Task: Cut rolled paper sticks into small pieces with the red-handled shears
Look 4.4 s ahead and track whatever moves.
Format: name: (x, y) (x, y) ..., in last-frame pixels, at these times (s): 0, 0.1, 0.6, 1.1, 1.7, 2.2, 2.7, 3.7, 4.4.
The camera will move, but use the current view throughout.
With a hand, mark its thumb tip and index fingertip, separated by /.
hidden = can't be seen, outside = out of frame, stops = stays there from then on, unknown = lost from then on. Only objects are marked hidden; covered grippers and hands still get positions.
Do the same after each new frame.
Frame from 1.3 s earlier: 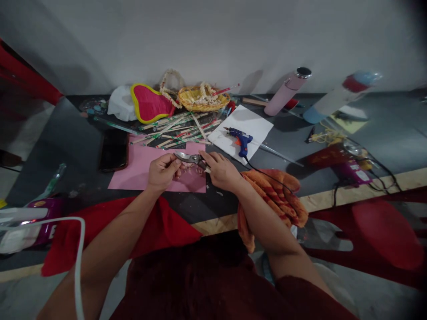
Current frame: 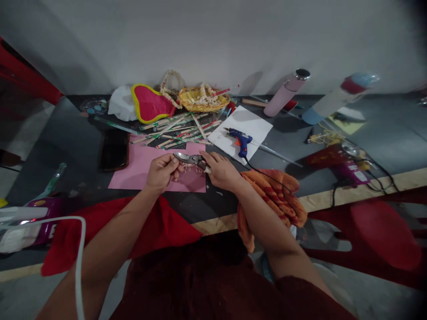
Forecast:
red-handled shears: (198, 161) (198, 161) (199, 160) (198, 160) (207, 150) (212, 155) stops
short rolled paper stick: (178, 160) (178, 160) (178, 160) (177, 159) (190, 164) (195, 168) (196, 173) (195, 166) (179, 159)
left hand: (181, 159)/(178, 166) (182, 160)/(179, 166) (182, 158)/(179, 162) (180, 160)/(178, 163) (191, 165)/(190, 165) (196, 172)/(195, 176) (198, 175)/(192, 186) (195, 169)/(195, 166) (182, 156)/(181, 153)
right hand: (209, 169)/(200, 153) (210, 171)/(200, 152) (207, 167)/(204, 164) (214, 169)/(203, 163) (208, 159)/(208, 156) (199, 171)/(201, 177) (198, 175)/(203, 181) (199, 168)/(198, 177) (212, 158)/(215, 156)

